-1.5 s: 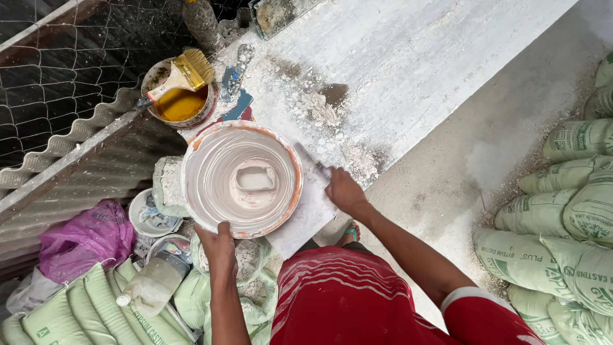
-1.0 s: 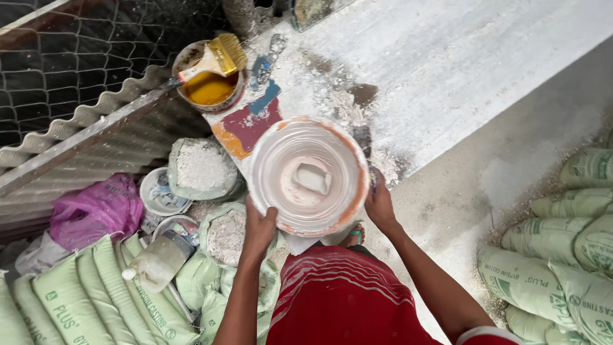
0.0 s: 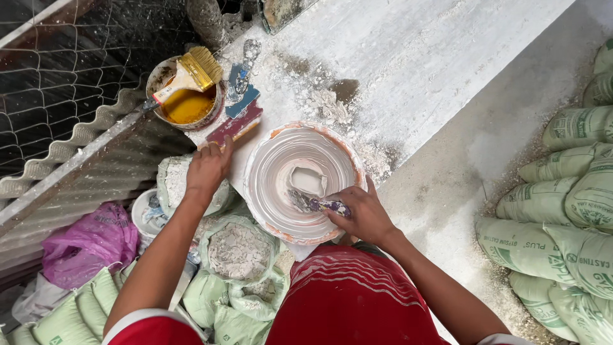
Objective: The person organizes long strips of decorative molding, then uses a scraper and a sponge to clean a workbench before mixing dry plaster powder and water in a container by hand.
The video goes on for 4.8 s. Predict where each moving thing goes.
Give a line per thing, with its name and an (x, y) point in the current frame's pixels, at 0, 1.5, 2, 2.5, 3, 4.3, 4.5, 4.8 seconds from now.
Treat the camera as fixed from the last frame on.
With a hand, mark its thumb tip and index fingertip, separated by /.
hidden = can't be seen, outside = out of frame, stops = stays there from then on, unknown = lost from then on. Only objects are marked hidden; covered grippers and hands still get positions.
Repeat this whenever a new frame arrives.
orange bucket coated with white plaster: (306, 183) (282, 168) (257, 172) stops
putty knife with purple and yellow handle: (320, 203) (289, 162) stops
flat orange plastic scraper: (243, 130) (239, 182) (340, 225) (428, 129) (358, 199) (345, 158) (360, 160) (373, 137)
left hand: (223, 157)/(229, 141) (253, 227)/(226, 213) (336, 249)/(349, 235) (420, 140)/(427, 135) (354, 216)/(364, 205) (346, 168)/(327, 173) (352, 164)/(330, 177) (363, 133)/(339, 149)
right hand: (327, 217)/(328, 203) (335, 183)/(332, 172) (418, 207)/(408, 205) (445, 186)/(435, 185) (445, 167)/(435, 166) (454, 69)/(444, 73) (451, 63)/(441, 68) (462, 56)/(451, 59)

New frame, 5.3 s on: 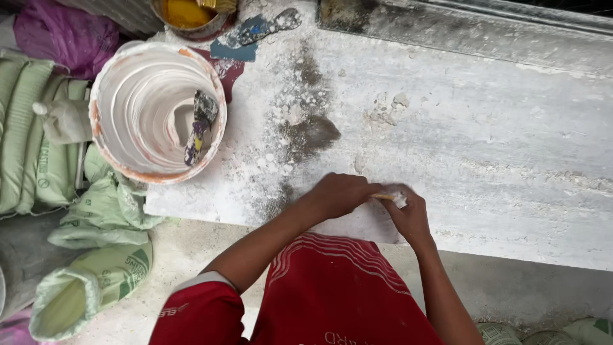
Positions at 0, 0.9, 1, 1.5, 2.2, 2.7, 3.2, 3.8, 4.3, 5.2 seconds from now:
putty knife with purple and yellow handle: (200, 126) (272, 191) (250, 208) (293, 128) (264, 177) (402, 160) (337, 179) (319, 180) (398, 208) (497, 287)
flat orange plastic scraper: (385, 196) (400, 187) (398, 193) (399, 191) (432, 202) (458, 221) (393, 199) (266, 76) (346, 80) (295, 171)
left hand: (369, 204)/(381, 188) (242, 235)/(263, 206) (226, 245)/(248, 215) (271, 164)/(289, 139) (245, 209)/(266, 188) (378, 173)/(392, 170) (316, 200)/(322, 188) (277, 109)/(272, 100) (351, 81)/(337, 83) (293, 169)/(271, 154)
right hand: (380, 204)/(392, 189) (408, 216)/(410, 223) (409, 218)/(410, 219) (410, 215)/(416, 225) (436, 228)/(441, 230) (454, 246)/(456, 250) (387, 229)/(386, 226) (305, 202)/(293, 182) (389, 224)/(387, 218) (498, 295)/(505, 308)

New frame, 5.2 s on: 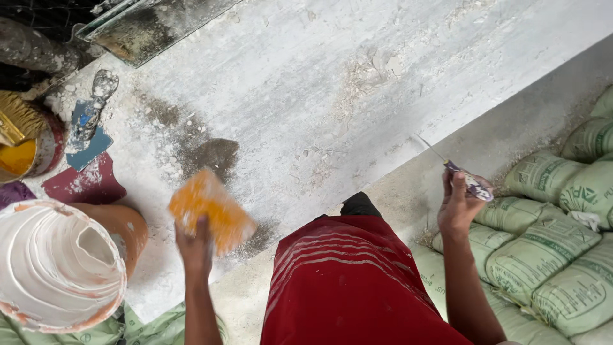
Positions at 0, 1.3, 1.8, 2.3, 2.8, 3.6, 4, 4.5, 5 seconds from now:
putty knife with purple and yellow handle: (455, 171) (503, 130) (508, 156) (509, 121) (546, 74) (604, 45) outside outside outside
flat orange plastic scraper: (212, 211) (386, 132) (374, 71) outside (315, 98) (386, 118) outside (485, 89) (504, 63)
left hand: (204, 214)/(181, 213) (384, 146)/(370, 135) (184, 119)/(178, 126) outside (310, 95)/(290, 101) (381, 121)/(361, 122) outside (492, 87)/(493, 89) (503, 87)/(502, 90)
right hand: (460, 177)/(475, 182) (515, 137)/(537, 136) (519, 167)/(545, 167) (520, 135)/(551, 131) (564, 82)/(588, 76) outside outside outside outside

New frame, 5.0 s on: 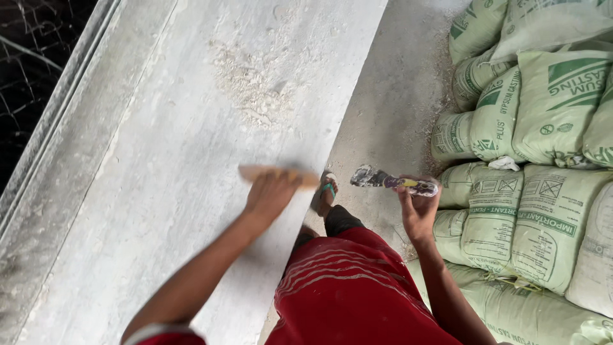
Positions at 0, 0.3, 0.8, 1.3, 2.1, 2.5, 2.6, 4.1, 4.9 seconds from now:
putty knife with purple and yellow handle: (394, 181) (386, 154) (435, 82) (424, 64) (360, 101) (292, 142) (275, 158) (223, 148) (266, 139)
flat orange plastic scraper: (280, 176) (275, 216) (324, 68) (293, 175) (229, 202) (210, 201) stops
left hand: (293, 194)/(301, 188) (281, 235)/(293, 223) (328, 75)/(334, 73) (298, 147)/(311, 124) (227, 203)/(203, 203) (259, 180)/(258, 182) (272, 164)/(278, 169) (230, 170)/(231, 155) (276, 152)/(269, 149)
right hand: (401, 192)/(419, 183) (395, 162)/(413, 153) (443, 88)/(462, 79) (437, 65)/(451, 54) (374, 102)/(385, 87) (304, 163)/(313, 151) (294, 179)/(299, 167) (322, 95)/(322, 78) (320, 94)/(320, 75)

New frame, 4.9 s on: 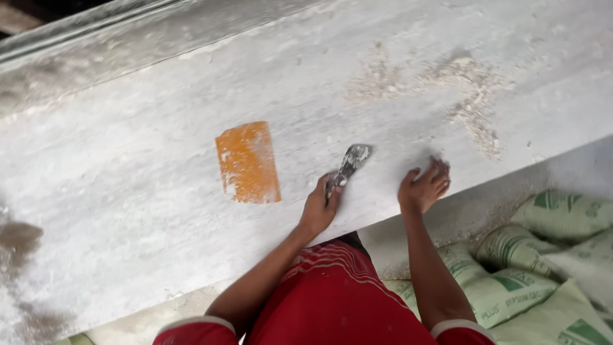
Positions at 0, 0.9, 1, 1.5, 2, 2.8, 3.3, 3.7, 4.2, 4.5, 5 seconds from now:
putty knife with purple and yellow handle: (346, 171) (357, 173) (359, 176) (447, 204) (485, 196) outside (584, 141) (602, 172) (569, 159) (584, 131) outside
flat orange plastic scraper: (248, 163) (267, 162) (268, 162) (253, 79) (278, 87) (499, 38) (342, 173) (545, 49) (377, 166) (471, 104) (461, 143)
left hand: (343, 192)/(338, 178) (265, 169)/(233, 155) (256, 158)/(239, 153) (254, 63)/(248, 60) (262, 89)/(261, 94) (509, 37)/(486, 12) (341, 176)/(329, 174) (549, 46)/(541, 33) (386, 165)/(369, 159) (485, 101)/(461, 89) (481, 135)/(462, 127)
right hand: (419, 173)/(437, 161) (355, 178)/(349, 180) (357, 182)/(350, 184) (442, 209)/(432, 206) (481, 202)/(467, 201) outside/(597, 131) (585, 143)/(563, 146) (600, 174)/(572, 175) (569, 163)/(552, 167) (587, 136)/(570, 142) outside

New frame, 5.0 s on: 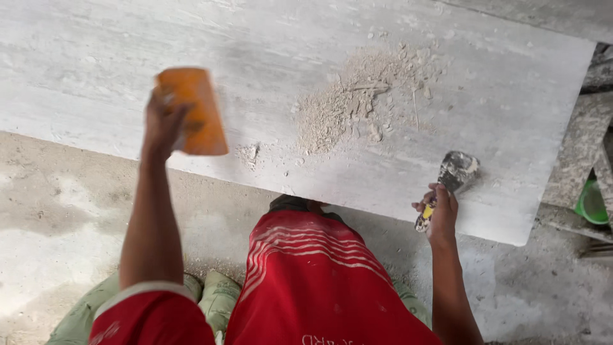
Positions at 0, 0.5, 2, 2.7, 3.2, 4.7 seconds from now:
putty knife with purple and yellow handle: (445, 188) (428, 164) (535, 205) (520, 217) (513, 201) (320, 205)
flat orange plastic scraper: (193, 111) (343, 99) (317, 130) (261, 187) (250, 179) (216, 238)
left hand: (195, 106)/(182, 88) (349, 95)/(342, 66) (324, 120)/(304, 108) (263, 181)/(250, 174) (251, 177)/(240, 176) (211, 243)/(198, 241)
right hand: (439, 190)/(428, 190) (424, 173)/(412, 174) (532, 209)/(517, 209) (517, 218)/(502, 218) (507, 205)/(493, 205) (329, 215)/(326, 209)

